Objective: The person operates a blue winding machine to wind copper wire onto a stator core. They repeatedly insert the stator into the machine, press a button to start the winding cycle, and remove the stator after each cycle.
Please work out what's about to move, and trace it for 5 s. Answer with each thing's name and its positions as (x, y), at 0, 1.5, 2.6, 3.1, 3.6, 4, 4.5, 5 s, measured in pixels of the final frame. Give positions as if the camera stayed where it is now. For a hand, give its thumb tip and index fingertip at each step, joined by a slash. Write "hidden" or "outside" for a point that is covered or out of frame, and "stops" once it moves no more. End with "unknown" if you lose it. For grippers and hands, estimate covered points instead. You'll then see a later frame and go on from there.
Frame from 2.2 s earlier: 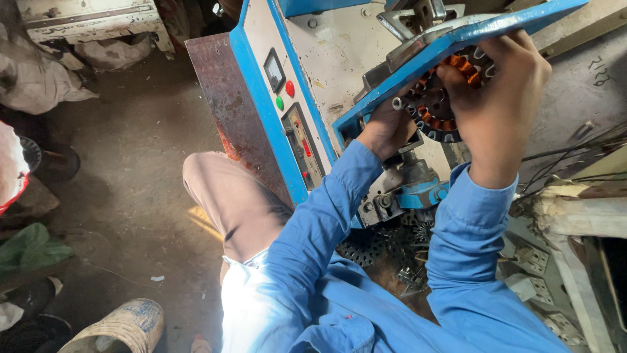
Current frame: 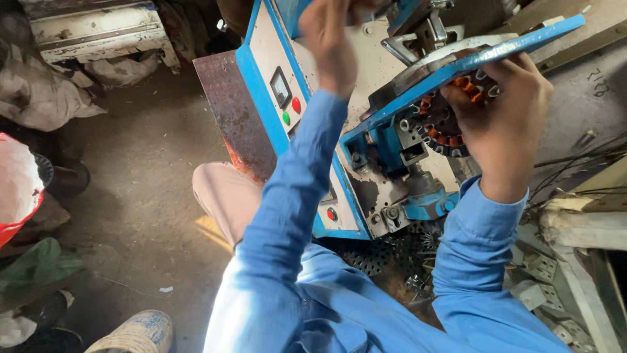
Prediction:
round stator core with copper windings: (454, 108) (458, 115) (454, 126) (465, 120) (460, 119) (455, 117) (449, 115) (449, 113)
right hand: (453, 92)/(462, 66) (520, 116)/(495, 92) (507, 119)/(500, 102) (480, 109)/(472, 98) unknown

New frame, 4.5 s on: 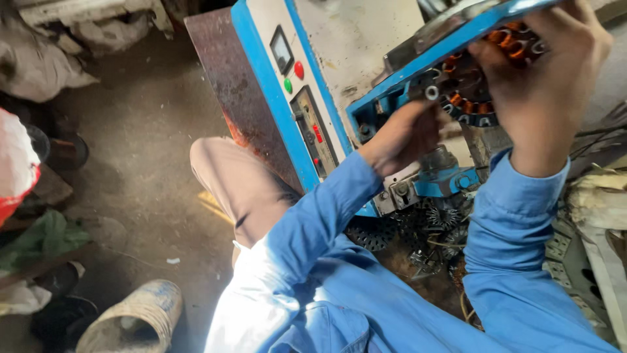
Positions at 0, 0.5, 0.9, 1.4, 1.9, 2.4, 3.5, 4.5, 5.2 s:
round stator core with copper windings: (483, 73) (482, 70) (481, 70) (481, 71) (481, 73) (482, 70) (485, 69) (484, 84) (496, 77)
left hand: (438, 93)/(450, 97) (430, 61)/(445, 56) (435, 60)/(444, 52) (435, 62)/(445, 53) (436, 64)/(445, 57) (435, 62)/(446, 53) (440, 55)/(449, 45) (446, 57)/(461, 55) (456, 58)/(465, 49)
right hand: (494, 54)/(502, 34) (495, 48)/(502, 13) (491, 48)/(494, 14) (490, 48)/(496, 13) (493, 47)/(496, 13) (491, 45)/(496, 12) (490, 44)/(501, 9) (497, 53)/(515, 12) (518, 44)/(534, 7)

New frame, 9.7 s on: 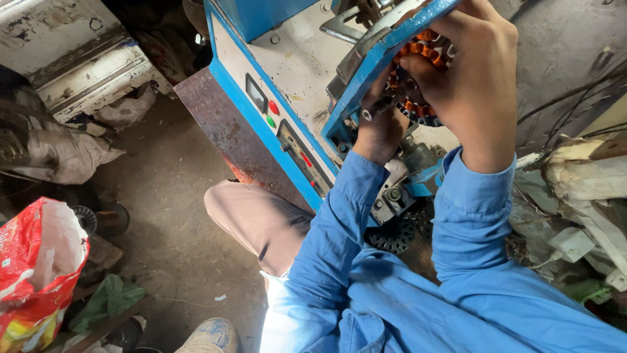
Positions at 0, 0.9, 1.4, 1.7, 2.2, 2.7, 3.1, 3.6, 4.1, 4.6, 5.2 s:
round stator core with copper windings: (420, 77) (420, 78) (419, 79) (418, 78) (418, 79) (419, 77) (416, 78) (415, 77) (419, 86) (421, 92) (409, 96)
left hand: (384, 68)/(396, 53) (385, 68)/(398, 56) (384, 68)/(397, 53) (384, 67)/(399, 54) (385, 67)/(402, 56) (383, 66)/(399, 55) (380, 69)/(389, 50) (376, 76)/(386, 60) (412, 95)/(404, 72) (423, 109)/(398, 67) (356, 129)/(381, 85)
right hand: (410, 61)/(409, 27) (408, 61)/(409, 29) (411, 61)/(408, 29) (411, 62)/(408, 28) (409, 65)/(408, 27) (409, 65)/(409, 36) (408, 73)/(420, 41) (399, 69)/(399, 36) (405, 72)/(407, 38) (417, 84)/(418, 42) (418, 85)/(421, 58)

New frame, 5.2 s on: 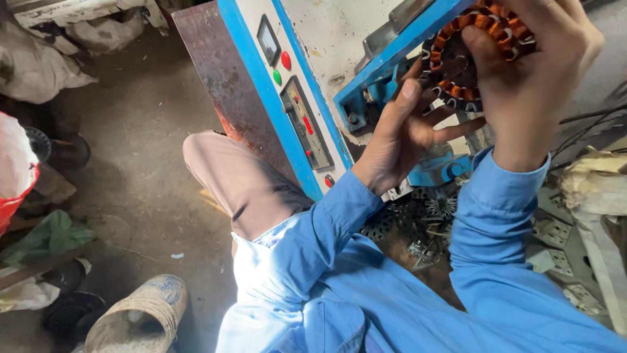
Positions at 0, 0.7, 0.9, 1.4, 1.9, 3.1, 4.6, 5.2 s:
round stator core with copper windings: (474, 59) (470, 52) (466, 44) (488, 44) (496, 36) (492, 40) (488, 43) (478, 52)
left hand: (414, 80)/(439, 46) (423, 70)/(424, 51) (423, 55)/(421, 46) (295, 55)/(291, 39) (334, 90)/(344, 93) (444, 26)/(456, 12) (440, 33)/(449, 22) (436, 40)/(449, 35)
right hand: (486, 50)/(503, 16) (498, 36)/(509, 27) (500, 33)/(514, 23) (505, 32)/(521, 17) (503, 25)/outside (514, 8)/outside (504, 16)/outside (476, 25)/outside

